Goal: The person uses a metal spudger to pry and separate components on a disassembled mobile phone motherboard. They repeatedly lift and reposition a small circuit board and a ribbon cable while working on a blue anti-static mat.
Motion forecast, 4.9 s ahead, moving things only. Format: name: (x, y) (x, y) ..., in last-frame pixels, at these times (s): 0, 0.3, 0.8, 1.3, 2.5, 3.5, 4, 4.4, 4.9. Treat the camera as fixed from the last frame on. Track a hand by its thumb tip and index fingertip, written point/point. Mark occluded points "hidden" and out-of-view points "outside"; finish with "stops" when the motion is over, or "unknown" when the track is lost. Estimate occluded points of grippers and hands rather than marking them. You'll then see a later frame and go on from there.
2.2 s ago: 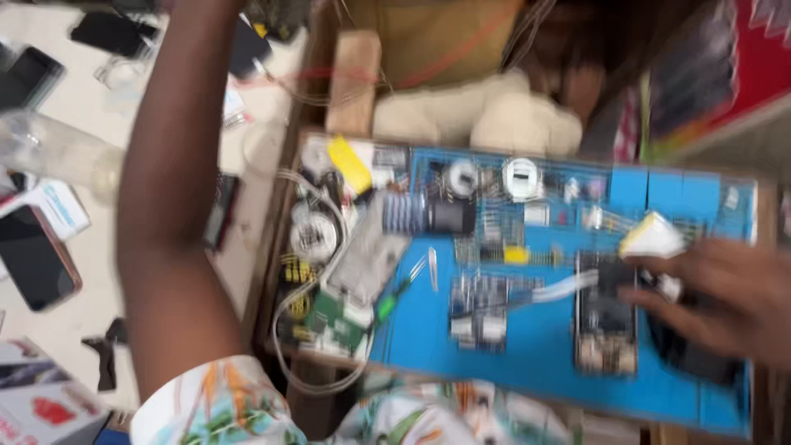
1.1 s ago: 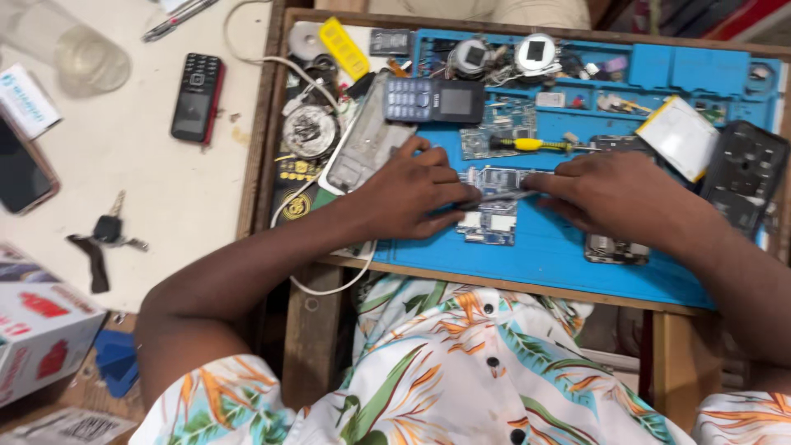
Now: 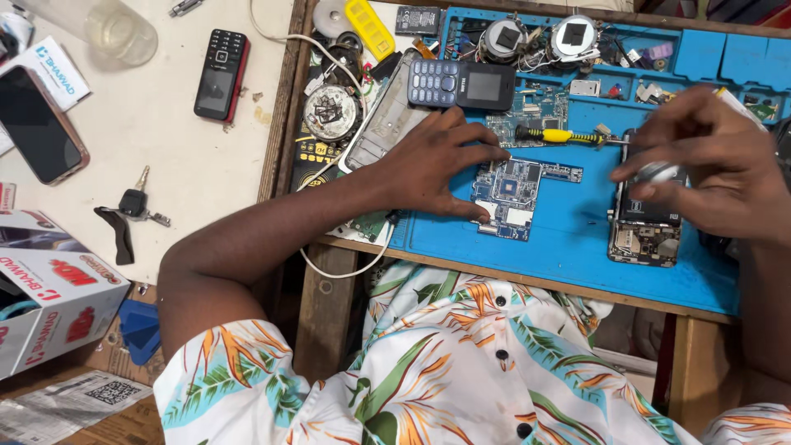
toothbrush with white and grey handle: (655, 173) (652, 157) (603, 176) (584, 167) (566, 183) (583, 154) (577, 164) (564, 172) (575, 165)
left hand: (482, 222)/(503, 155) (480, 217)/(513, 129) (476, 217)/(513, 142) (474, 214)/(502, 152) (475, 218)/(503, 150) (470, 218)/(519, 134) (465, 218)/(516, 137) stops
right hand: (641, 187)/(630, 171) (661, 184)/(642, 160) (654, 186)/(599, 173) (616, 179)/(589, 158) (620, 189)/(575, 176) (623, 186)/(592, 169) (619, 190)/(594, 178) (625, 193)/(581, 176) (622, 187)/(586, 168)

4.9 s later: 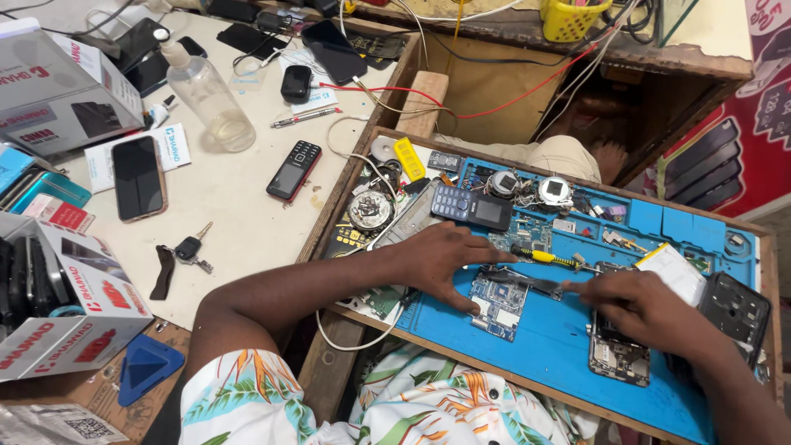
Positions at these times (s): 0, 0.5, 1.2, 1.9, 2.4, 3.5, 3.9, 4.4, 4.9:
toothbrush with white and grey handle: (559, 288) (571, 293) (565, 283) (554, 288) (571, 286) (570, 291) (563, 302) (591, 288) (595, 281)
right hand: (596, 310)/(567, 292) (599, 314)/(577, 300) (599, 306)/(571, 287) (601, 310)/(562, 285) (601, 310)/(577, 291) (603, 312)/(579, 293) (613, 320)/(575, 298) (621, 312)/(586, 291) (636, 305)/(609, 284)

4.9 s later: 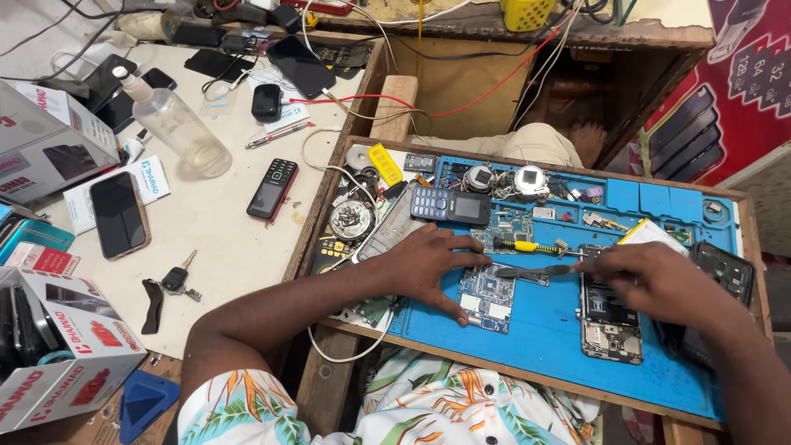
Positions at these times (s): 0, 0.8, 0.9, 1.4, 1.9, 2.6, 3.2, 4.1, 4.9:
toothbrush with white and grey handle: (575, 268) (585, 264) (573, 272) (580, 270) (577, 272) (562, 269) (551, 287) (538, 298) (546, 302)
left hand: (459, 330)/(485, 263) (463, 328)/(497, 247) (461, 329)/(495, 250) (459, 329)/(486, 258) stops
right hand: (616, 288)/(589, 270) (614, 279)/(591, 261) (608, 285)/(581, 264) (611, 287)/(588, 266) (609, 286)/(585, 268) (589, 289)/(567, 266) (585, 302)/(553, 287) (577, 308)/(543, 291) (581, 314)/(548, 298)

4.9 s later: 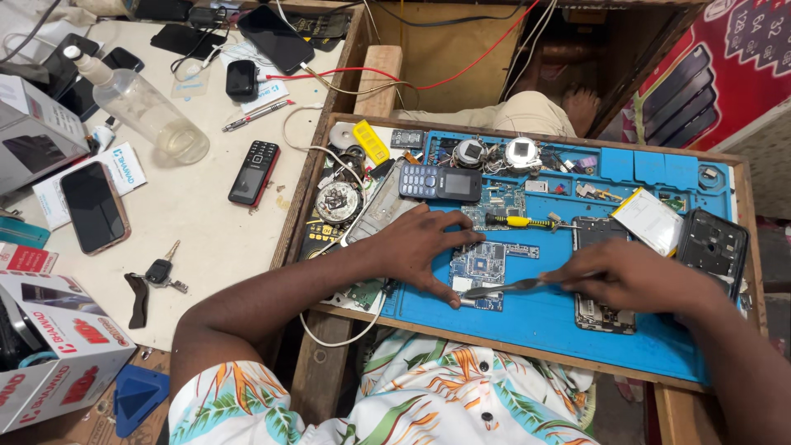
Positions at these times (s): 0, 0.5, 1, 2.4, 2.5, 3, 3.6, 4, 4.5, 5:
toothbrush with white and grey handle: (540, 282) (543, 266) (548, 278) (523, 264) (525, 267) (528, 248) (537, 249) (537, 237) (529, 251) (533, 253)
right hand: (576, 293)/(543, 278) (585, 283)/(551, 267) (578, 285)/(541, 272) (566, 282)/(533, 267) (564, 282)/(535, 270) (561, 267)/(511, 238) (543, 259)/(507, 231) (534, 256)/(485, 231) (539, 265)/(504, 243) (540, 264)/(507, 249)

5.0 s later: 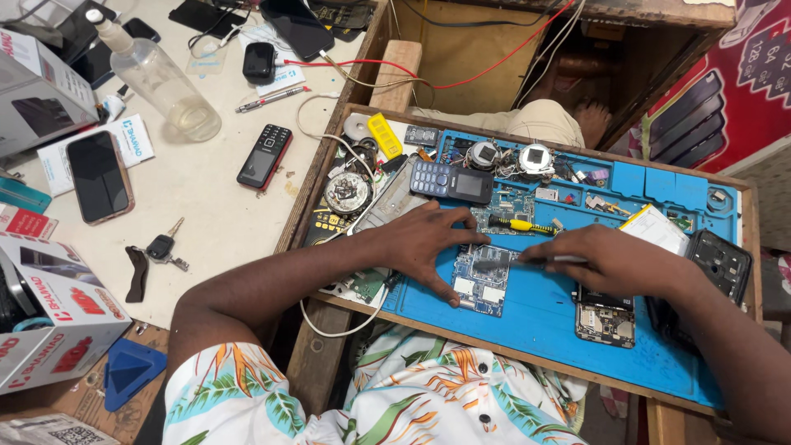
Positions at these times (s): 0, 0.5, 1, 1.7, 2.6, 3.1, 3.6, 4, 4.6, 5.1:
toothbrush with white and grey handle: (544, 258) (544, 253) (536, 255) (519, 270) (517, 259) (515, 276) (513, 266) (516, 280) (519, 273) (519, 271)
left hand: (448, 311)/(486, 239) (448, 311)/(482, 241) (448, 311)/(484, 241) (448, 312)/(484, 240) (450, 312)/(486, 244) (450, 311)/(487, 243) (451, 313)/(487, 243) (450, 312)/(486, 243) (457, 303)/(485, 247) (467, 122)/(440, 139)
right hand: (551, 269)/(518, 252) (556, 268)/(517, 248) (551, 268)/(509, 246) (551, 282)/(498, 263) (544, 281)/(493, 257) (547, 288)/(493, 270) (547, 284)/(492, 263) (545, 291)/(491, 274) (550, 288)/(498, 268) (547, 285)/(495, 264)

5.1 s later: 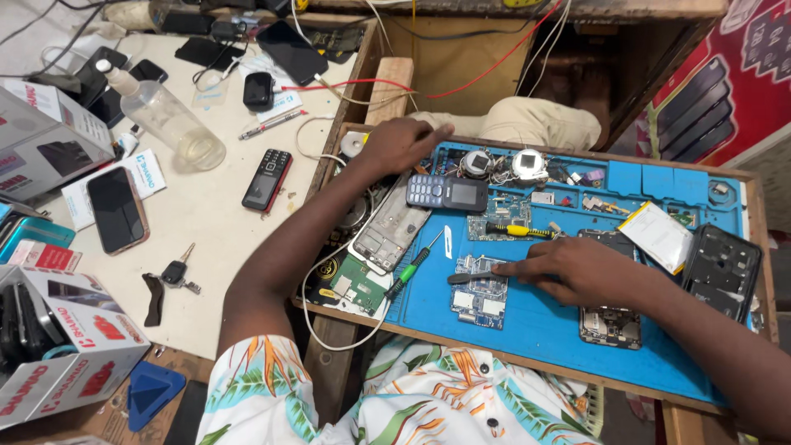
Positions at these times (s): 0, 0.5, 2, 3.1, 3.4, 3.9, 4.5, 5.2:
toothbrush with white and grey handle: (513, 273) (511, 276) (515, 276) (512, 275) (511, 276) (515, 271) (509, 273) (535, 260)
left hand: (450, 127)/(428, 145) (449, 140)/(428, 142) (456, 337)/(493, 255) stops
right hand: (542, 286)/(489, 268) (539, 288)/(488, 271) (548, 290)/(497, 273) (545, 294)/(493, 275) (545, 291)/(495, 273) (550, 291)/(500, 274) (542, 291)/(494, 273) (569, 275)/(520, 256)

